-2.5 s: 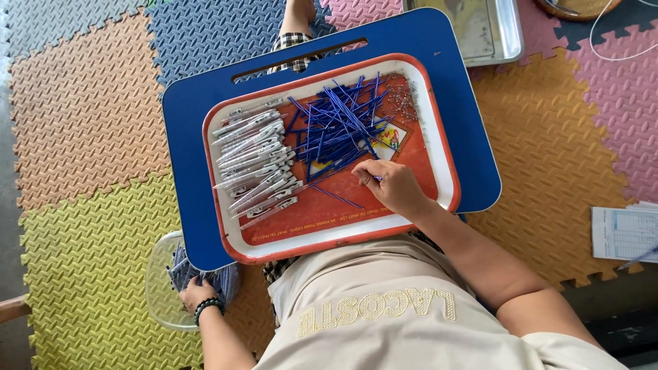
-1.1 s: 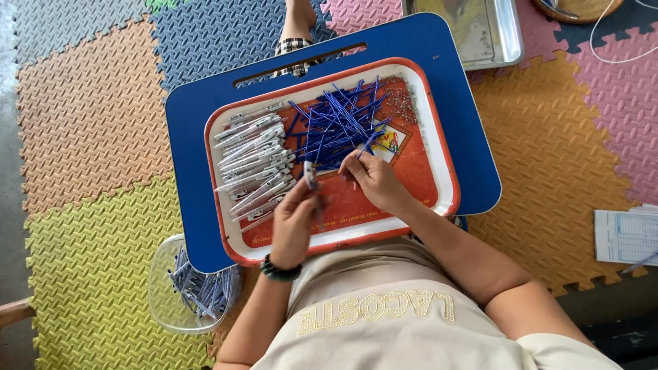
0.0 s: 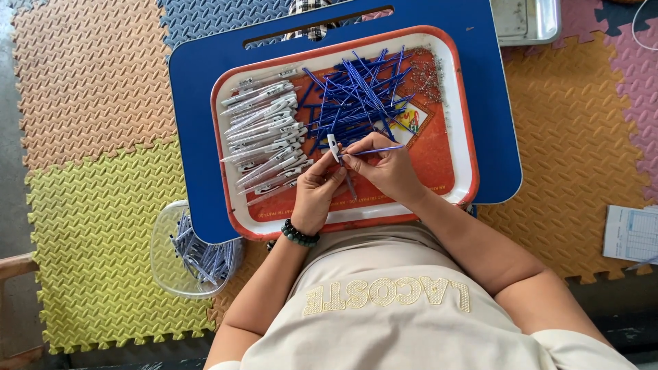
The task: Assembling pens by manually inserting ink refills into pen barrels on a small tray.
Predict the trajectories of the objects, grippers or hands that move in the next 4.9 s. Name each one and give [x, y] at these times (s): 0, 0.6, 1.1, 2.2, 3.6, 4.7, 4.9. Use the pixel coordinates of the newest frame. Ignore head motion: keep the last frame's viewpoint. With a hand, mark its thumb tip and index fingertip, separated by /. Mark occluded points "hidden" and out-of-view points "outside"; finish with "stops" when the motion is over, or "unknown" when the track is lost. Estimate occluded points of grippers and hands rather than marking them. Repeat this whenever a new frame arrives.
clear pen with white clip: [340, 164] [342, 165] [350, 173] [345, 179] [316, 187] [266, 120] [262, 114]
thin blue ink refill: [374, 150] [369, 168] [390, 134] [379, 139] [386, 134] [481, 89] [481, 86]
thin blue ink refill: hidden hidden hidden hidden [369, 142] [458, 88] [457, 86]
left hand: [341, 169]/[334, 147] [343, 169]/[334, 148] [351, 178]/[349, 158] [344, 173]/[347, 157] [312, 171]/[325, 170] [256, 129]/[252, 122] [251, 126]/[240, 112]
right hand: [346, 159]/[349, 153] [342, 164]/[343, 157] [359, 138]/[360, 143] [358, 136]/[351, 153] [375, 127]/[371, 140] [463, 75]/[455, 65] [460, 73]/[459, 61]

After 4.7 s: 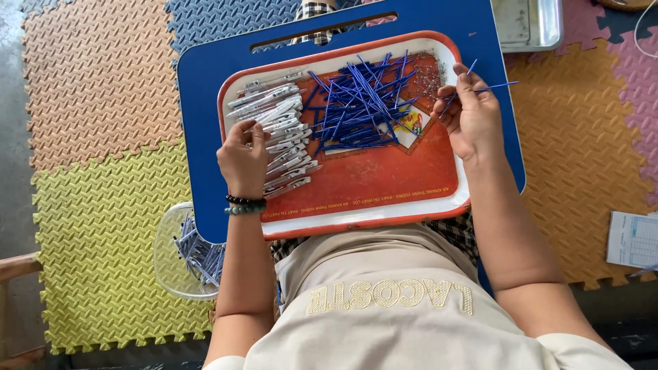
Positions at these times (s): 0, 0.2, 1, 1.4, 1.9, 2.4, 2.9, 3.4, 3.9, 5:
clear pen with white clip: hidden hidden hidden hidden [122, 190] [346, 159] [344, 155] [351, 158] [354, 160] [355, 166]
thin blue ink refill: [481, 89] [481, 86] [407, 123] [406, 123] [351, 164] [386, 132] [387, 142] [385, 146] [376, 178] [415, 140]
thin blue ink refill: [459, 87] [457, 85] [371, 165] [371, 165] hidden hidden hidden hidden hidden hidden
left hand: [258, 128]/[254, 121] [252, 125]/[242, 111] [219, 243]/[208, 245] [189, 244]/[190, 240] [130, 192]/[108, 183] [351, 167]/[344, 141] [348, 161]/[341, 138] [354, 165]/[347, 139] [355, 169]/[350, 144] [354, 169]/[355, 149]
right hand: [464, 75]/[455, 66] [461, 73]/[460, 61] [392, 119]/[386, 119] [392, 119]/[385, 123] [354, 178]/[360, 174] [365, 148]/[361, 141] [360, 152]/[365, 146] [356, 152]/[361, 147] [354, 156]/[359, 154] [371, 142]/[374, 132]

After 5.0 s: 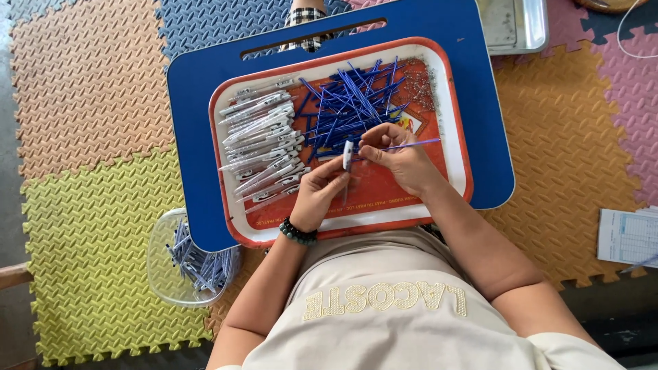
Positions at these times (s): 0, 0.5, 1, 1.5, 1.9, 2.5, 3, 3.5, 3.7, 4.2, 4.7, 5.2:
clear pen with white clip: [347, 172] [342, 170] [345, 172] [346, 173] [346, 172] [353, 183] [357, 195] [355, 202] [353, 204] [342, 196] [339, 198] [316, 193]
thin blue ink refill: [405, 145] [375, 142] [383, 154] [381, 161] [378, 167] [398, 146] [408, 140] [441, 91] [439, 85] hidden hidden hidden
thin blue ink refill: hidden hidden hidden hidden hidden hidden hidden [378, 139] [376, 137] [347, 126] [367, 128] [402, 99]
short blue plastic tube: hidden hidden hidden hidden hidden hidden [368, 155] [394, 102] [392, 98] hidden hidden hidden
left hand: [346, 175]/[346, 155] [344, 174]/[341, 149] [346, 176]/[342, 152] [346, 178]/[340, 153] [346, 177]/[339, 153] [356, 189]/[352, 158] [358, 199]/[362, 170] [355, 206]/[360, 160] [354, 209]/[358, 159] [343, 194]/[338, 147] [339, 188]/[347, 162] [323, 180]/[332, 172]
right hand: [362, 148]/[365, 138] [363, 146]/[357, 148] [352, 158]/[352, 155] [348, 168]/[353, 161] [345, 167]/[351, 163] [366, 150]/[365, 137] [368, 138]/[369, 146] [407, 75]/[397, 88] [405, 68]/[397, 83] [364, 126]/[387, 78] [365, 132]/[362, 137] [394, 122]/[393, 114]

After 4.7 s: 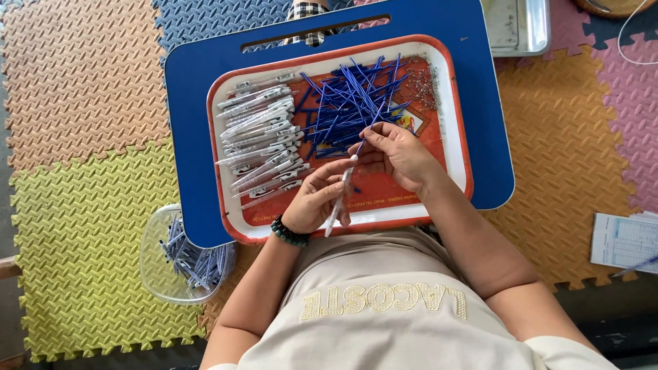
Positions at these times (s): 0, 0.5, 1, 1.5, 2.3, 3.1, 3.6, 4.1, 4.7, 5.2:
clear pen with white clip: [340, 195] [318, 190] [273, 165] [258, 133] hidden hidden hidden hidden hidden hidden
clear pen with white clip: hidden hidden hidden hidden hidden [168, 180] [320, 169] [346, 170] stops
thin blue ink refill: hidden hidden [379, 164] [377, 163] [437, 107] [402, 118] [381, 125] [381, 144] [380, 150] [376, 158]
thin blue ink refill: [371, 125] [408, 97] hidden hidden hidden hidden hidden hidden hidden hidden
left hand: [341, 185]/[349, 159] [325, 177]/[334, 169] [271, 162]/[245, 124] [263, 151]/[257, 129] [208, 240]/[203, 243] [150, 176]/[145, 158] [317, 163]/[311, 140] [347, 170]/[338, 141] stops
right hand: [369, 130]/[365, 135] [399, 120]/[399, 112] [381, 176]/[385, 170] [383, 167]/[383, 163] [411, 118]/[418, 112] [341, 195]/[342, 188] [371, 130]/[362, 137] [358, 151]/[363, 146] [349, 162]/[356, 157] [350, 161]/[358, 160]

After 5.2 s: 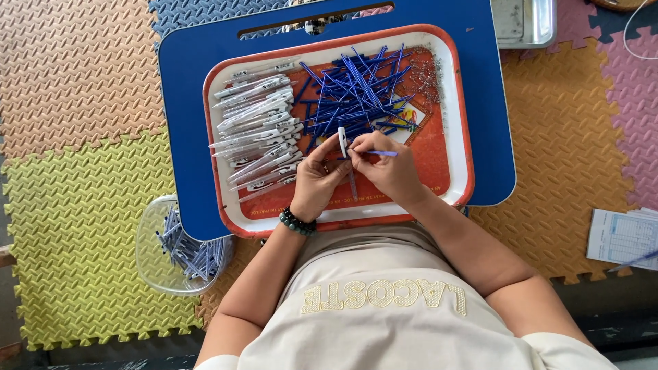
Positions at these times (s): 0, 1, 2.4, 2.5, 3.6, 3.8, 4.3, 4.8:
clear pen with white clip: [347, 162] [358, 191] [334, 195] [338, 192] [241, 150] [227, 159] stops
thin blue ink refill: [375, 152] [470, 96] [380, 187] [382, 186] [368, 194] [368, 194] [369, 195] [368, 170]
thin blue ink refill: hidden [372, 135] [375, 122] [375, 123] [468, 61] [475, 60] [351, 214] [333, 169]
short blue plastic tube: hidden [420, 99] [348, 178] [348, 178] [348, 178] [348, 178] [348, 178] hidden
left hand: [347, 164]/[335, 134] [359, 191]/[361, 151] [326, 171]/[333, 158] [327, 167]/[334, 159] [237, 166]/[235, 146] [133, 188]/[122, 170] [214, 240]/[204, 241] [205, 239]/[201, 241]
right hand: [349, 155]/[357, 154] [447, 83]/[433, 84] [364, 144]/[361, 137] [366, 141]/[362, 135] [460, 63]/[461, 60] [459, 63]/[457, 59] [367, 212]/[367, 208] [336, 170]/[338, 164]

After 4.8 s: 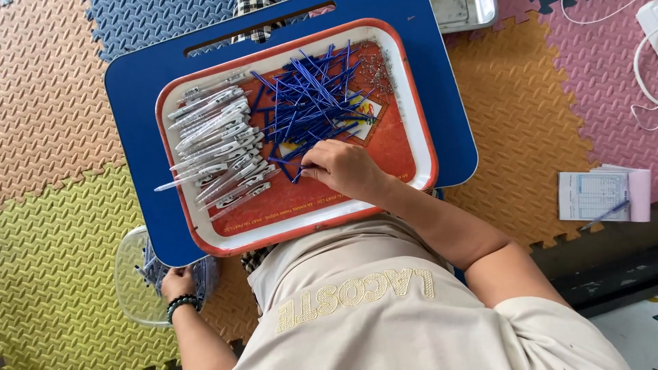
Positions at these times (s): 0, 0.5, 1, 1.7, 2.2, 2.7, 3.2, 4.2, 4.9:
clear pen with white clip: hidden [55, 223] [312, 171] [313, 171] [320, 183] [323, 206] [303, 202] [289, 202] [293, 142]
thin blue ink refill: [332, 167] [327, 139] [338, 139] [333, 155] [350, 132] [384, 99] [341, 91] [335, 120] hidden
thin blue ink refill: hidden hidden hidden hidden hidden [336, 139] [299, 136] [324, 131] hidden
left hand: [190, 259]/[187, 261] [57, 230]/[36, 217] [306, 175]/[296, 148] [309, 173]/[297, 149] [318, 180]/[310, 157] [322, 204]/[322, 176] [299, 200]/[297, 160] [290, 183]/[300, 170] [181, 155]/[156, 139]
right hand: [304, 172]/[304, 166] [319, 165]/[317, 160] [313, 156]/[317, 148] [308, 164]/[311, 158] [324, 143]/[319, 136] [348, 99]/[339, 105] [317, 112]/[338, 68] [324, 134]/[323, 144] [369, 108]/[377, 108]

